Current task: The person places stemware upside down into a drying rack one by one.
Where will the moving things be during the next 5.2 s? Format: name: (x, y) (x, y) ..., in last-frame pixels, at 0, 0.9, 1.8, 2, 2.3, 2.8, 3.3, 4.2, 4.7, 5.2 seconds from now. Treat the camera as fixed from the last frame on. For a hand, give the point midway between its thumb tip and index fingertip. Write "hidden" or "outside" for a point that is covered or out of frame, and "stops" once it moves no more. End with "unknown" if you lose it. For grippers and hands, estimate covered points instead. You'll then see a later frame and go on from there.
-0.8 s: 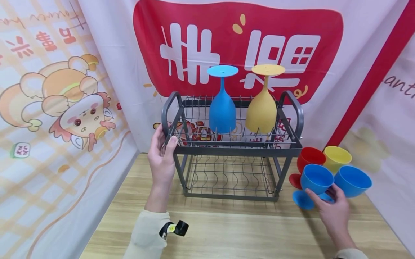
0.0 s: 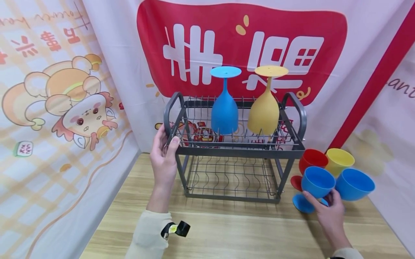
blue plastic goblet: (315, 186) (311, 195) (274, 206) (267, 207) (258, 208) (243, 210) (243, 211) (248, 206) (252, 204) (255, 207)
left hand: (169, 130) (169, 130) (164, 138) (169, 155) (197, 180) (229, 204) (233, 207) (228, 206) (230, 206) (233, 211)
right hand: (316, 184) (310, 193) (272, 205) (264, 206) (256, 208) (242, 211) (241, 214) (252, 212) (257, 204) (257, 205)

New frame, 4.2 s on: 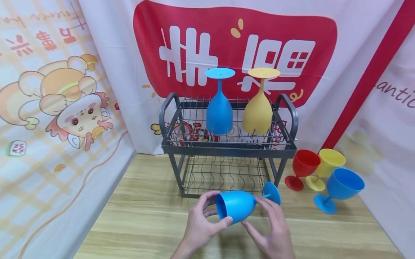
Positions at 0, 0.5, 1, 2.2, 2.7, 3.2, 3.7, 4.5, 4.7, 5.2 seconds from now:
blue plastic goblet: (243, 204) (246, 203) (249, 206) (270, 203) (274, 199) (275, 187) (265, 171) (226, 129) (218, 122) (204, 101)
left hand: (222, 204) (225, 205) (227, 210) (178, 176) (151, 148) (164, 128) stops
right hand: (246, 210) (251, 203) (251, 203) (270, 200) (273, 193) (272, 184) (261, 168) (224, 131) (217, 123) (202, 102)

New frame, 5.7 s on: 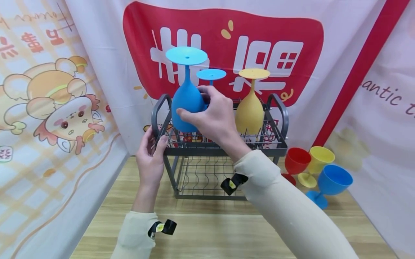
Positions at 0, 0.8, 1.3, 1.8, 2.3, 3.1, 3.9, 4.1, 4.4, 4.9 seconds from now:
blue plastic goblet: (187, 98) (180, 96) (183, 100) (182, 108) stops
right hand: (186, 98) (179, 96) (181, 101) (181, 109) (181, 109) (187, 97) (255, 110) (278, 113) (307, 121) (329, 135)

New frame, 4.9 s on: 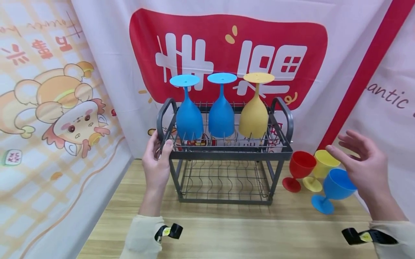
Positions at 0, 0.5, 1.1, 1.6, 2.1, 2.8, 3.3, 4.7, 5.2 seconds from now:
blue plastic goblet: (335, 189) (335, 189) (335, 189) (335, 188) (333, 189) (332, 195) (313, 195) (247, 207) (239, 210)
left hand: (162, 134) (162, 134) (162, 134) (162, 134) (162, 134) (162, 134) (161, 135) (228, 198) (235, 201)
right hand: (334, 138) (344, 155) (346, 174) (339, 183) (336, 186) (332, 190) (311, 192) (242, 208) (235, 210)

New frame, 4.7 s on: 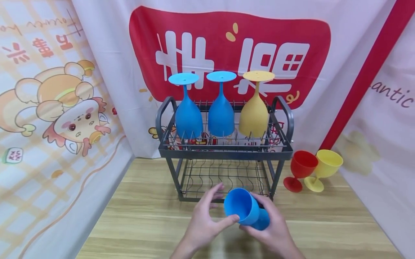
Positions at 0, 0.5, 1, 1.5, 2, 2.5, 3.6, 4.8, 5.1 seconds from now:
blue plastic goblet: (244, 208) (237, 211) (238, 210) (243, 205) (247, 205) (253, 208) (259, 208) (261, 193) (258, 184)
left hand: (227, 197) (235, 201) (234, 200) (229, 197) (228, 198) (232, 204) (226, 200) (167, 166) (173, 171)
right hand: (242, 208) (235, 210) (237, 209) (251, 206) (251, 205) (254, 203) (260, 204) (258, 189) (255, 184)

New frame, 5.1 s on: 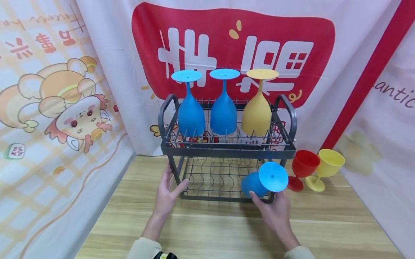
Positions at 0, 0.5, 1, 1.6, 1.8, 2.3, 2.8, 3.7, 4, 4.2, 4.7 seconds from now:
blue plastic goblet: (260, 183) (255, 173) (252, 168) (250, 166) stops
left hand: (175, 169) (177, 175) (178, 181) stops
right hand: (256, 183) (251, 170) (248, 164) (248, 164) (248, 164) (248, 163) (248, 163) (271, 187) (298, 183) (305, 178) (304, 172)

